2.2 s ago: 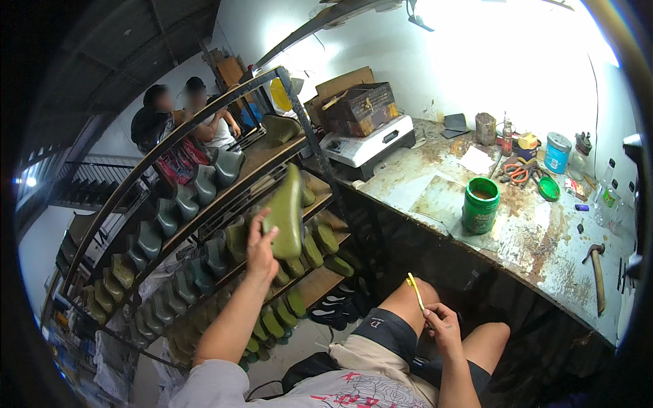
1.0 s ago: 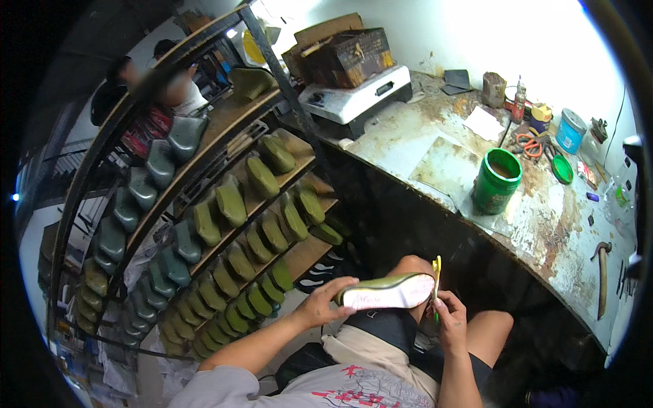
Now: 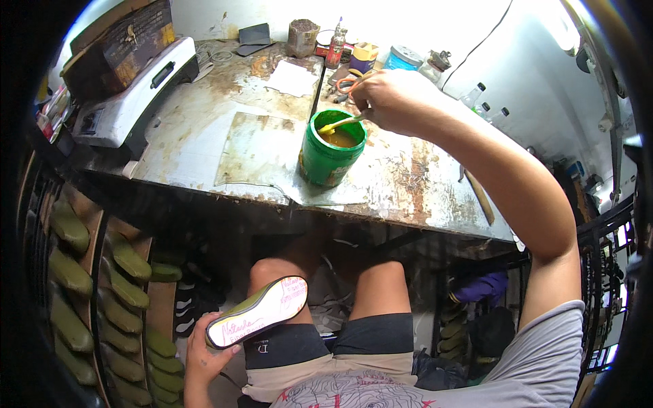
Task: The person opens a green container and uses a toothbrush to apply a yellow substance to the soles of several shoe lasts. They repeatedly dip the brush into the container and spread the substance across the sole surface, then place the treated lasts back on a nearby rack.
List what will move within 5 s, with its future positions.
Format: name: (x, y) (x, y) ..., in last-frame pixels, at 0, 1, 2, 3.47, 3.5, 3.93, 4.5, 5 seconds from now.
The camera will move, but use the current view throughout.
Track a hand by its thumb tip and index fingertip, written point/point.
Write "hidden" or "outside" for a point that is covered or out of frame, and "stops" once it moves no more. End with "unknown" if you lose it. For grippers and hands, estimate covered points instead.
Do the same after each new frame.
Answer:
yellow and green toothbrush: (349, 120) (404, 147) (297, 308) (276, 313) (283, 309) (278, 318) (292, 305) (286, 324)
left hand: (238, 350)/(215, 316) (244, 353)/(223, 319) (262, 350)/(236, 318) (266, 349)/(235, 317) (266, 350)/(234, 318) (268, 351)/(237, 318) (265, 350)/(236, 316) (259, 350)/(231, 316)
right hand: (368, 110)/(372, 107) (429, 95)/(421, 94) (322, 314)/(322, 309) (297, 327)/(296, 321) (302, 322)/(301, 316) (303, 323)/(304, 316) (311, 320)/(313, 315) (318, 317)/(321, 311)

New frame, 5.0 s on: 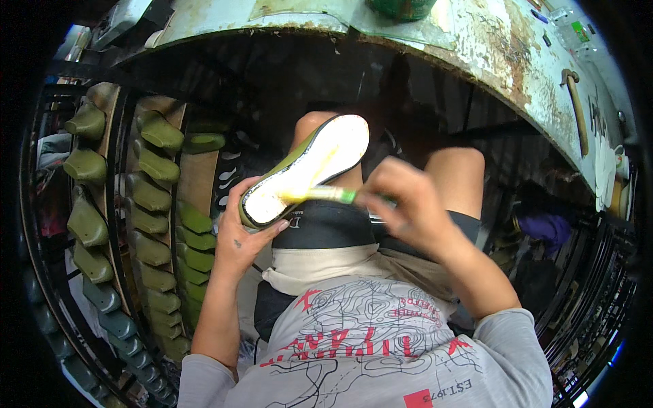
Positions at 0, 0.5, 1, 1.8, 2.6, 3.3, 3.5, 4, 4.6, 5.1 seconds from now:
yellow and green toothbrush: (326, 194) (352, 173) (368, 148) (391, 157) (374, 128) (370, 127) (365, 146) (368, 153) (392, 146) (344, 148)
left hand: (288, 225)/(260, 179) (282, 223)/(255, 180) (279, 223)/(251, 180) (275, 225)/(248, 183) (271, 226)/(248, 183) (273, 226)/(247, 181) (272, 226)/(248, 182) (269, 227)/(244, 185) (270, 229)/(242, 186) (275, 231)/(247, 187)
right hand: (370, 190)/(375, 183) (382, 187)/(388, 179) (391, 171)/(396, 167) (403, 180)/(412, 178) (386, 151)/(397, 146) (384, 150)/(395, 144) (385, 151)/(400, 149) (392, 157)/(407, 157) (403, 166)/(418, 167) (369, 165)/(385, 162)

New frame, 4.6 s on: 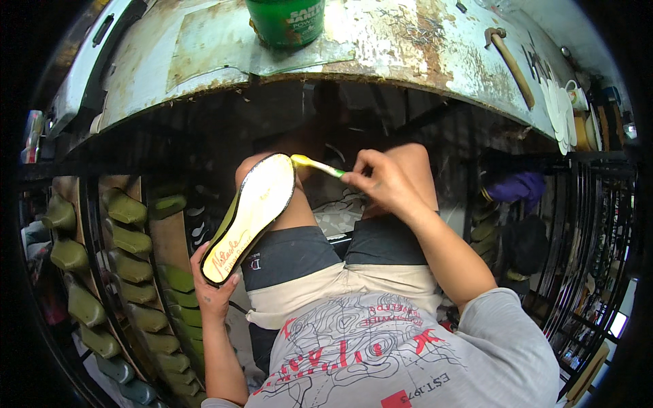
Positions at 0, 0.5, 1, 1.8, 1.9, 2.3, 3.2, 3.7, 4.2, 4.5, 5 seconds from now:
yellow and green toothbrush: (326, 168) (281, 186) (287, 227) (267, 249) (283, 219) (261, 230) (297, 185) (288, 201) (283, 192) stops
olive green shoe last with white sole: (248, 217) (253, 217) (253, 217) (255, 214) (254, 214) (255, 214) (209, 219) hidden hidden hidden hidden
left hand: (240, 276)/(206, 243) (245, 276)/(210, 243) (245, 275)/(211, 243) (251, 269)/(216, 238) (252, 268)/(216, 238) (258, 266)/(219, 236) (214, 278)/(184, 253) unknown
right hand: (343, 185)/(358, 180) (308, 195)/(322, 187) (321, 225)/(332, 215) (300, 247)/(313, 238) (303, 239)/(316, 231) (291, 242)/(301, 232) (317, 201)/(316, 197) (317, 215)/(313, 212) (313, 207)/(312, 205) stops

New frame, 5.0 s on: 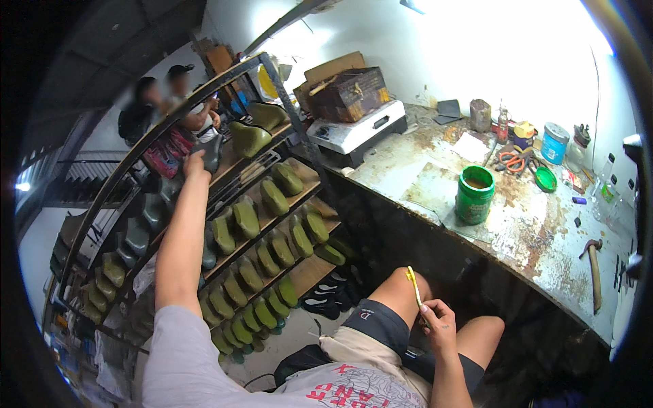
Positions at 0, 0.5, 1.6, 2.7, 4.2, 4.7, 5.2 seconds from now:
yellow and green toothbrush: (416, 290) (443, 276) (493, 177) (467, 226) (406, 290) (393, 287) (381, 298)
dark grey shoe last with white sole: (208, 154) (336, 279) (382, 306) (391, 290) stops
left hand: (204, 150)/(196, 146) (287, 268)/(288, 255) (348, 316)/(355, 284) (364, 304)/(364, 274) stops
right hand: (423, 306)/(422, 308) (447, 291)/(446, 290) (505, 167)/(506, 163) (490, 235)/(491, 229) (416, 304)/(420, 299) (400, 303)/(403, 298) (404, 306)/(406, 300)

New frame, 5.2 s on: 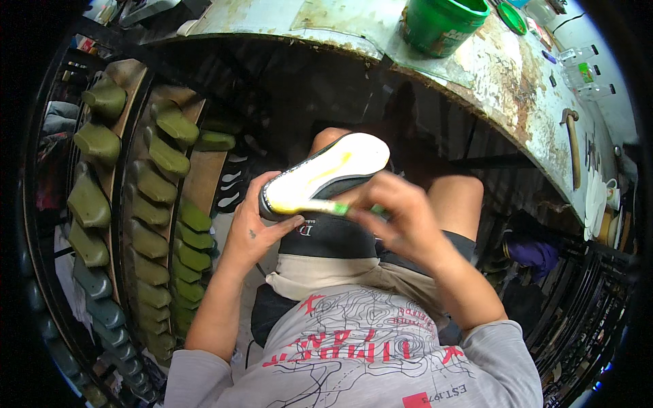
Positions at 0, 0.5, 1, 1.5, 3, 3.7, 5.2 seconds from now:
yellow and green toothbrush: (321, 206) (344, 188) (389, 154) (383, 174) (386, 156) (392, 146) (407, 157)
left hand: (304, 220)/(279, 174) (299, 220)/(275, 176) (293, 220)/(269, 177) (290, 219)/(266, 178) (287, 227)/(263, 186) (286, 226)/(264, 184) (279, 228)/(257, 188)
right hand: (362, 206)/(364, 197) (374, 201)/(378, 194) (399, 181)/(403, 173) (406, 188)/(413, 184) (399, 177)/(406, 172) (398, 163)/(409, 162) (409, 183)/(421, 182)

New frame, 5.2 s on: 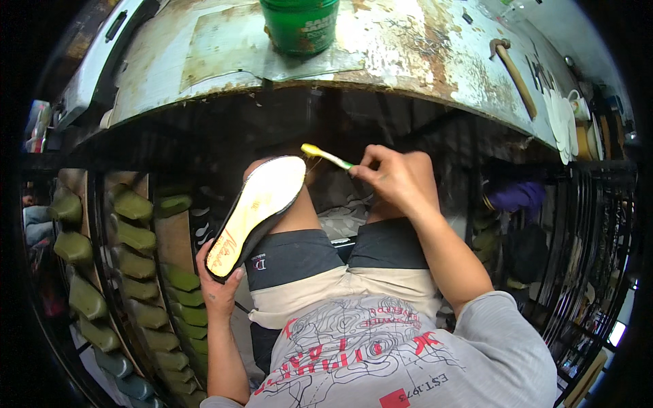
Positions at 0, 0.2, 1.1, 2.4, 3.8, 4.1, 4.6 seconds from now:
yellow and green toothbrush: (335, 160) (317, 167) (288, 175) (309, 170) (256, 262) (292, 168) (286, 175)
dark grey shoe last with white sole: (256, 215) (259, 217) (260, 216) (255, 217) (250, 213) (64, 305) hidden
left hand: (242, 270)/(212, 241) (246, 271)/(214, 241) (249, 269)/(217, 239) (240, 270)/(212, 239) (250, 258)/(217, 233) (112, 362)/(77, 358) unknown
right hand: (346, 184)/(359, 179) (336, 178)/(350, 173) (314, 184)/(328, 180) (330, 184)/(344, 180) (293, 253)/(300, 240) (311, 184)/(314, 182) (310, 188)/(313, 187)

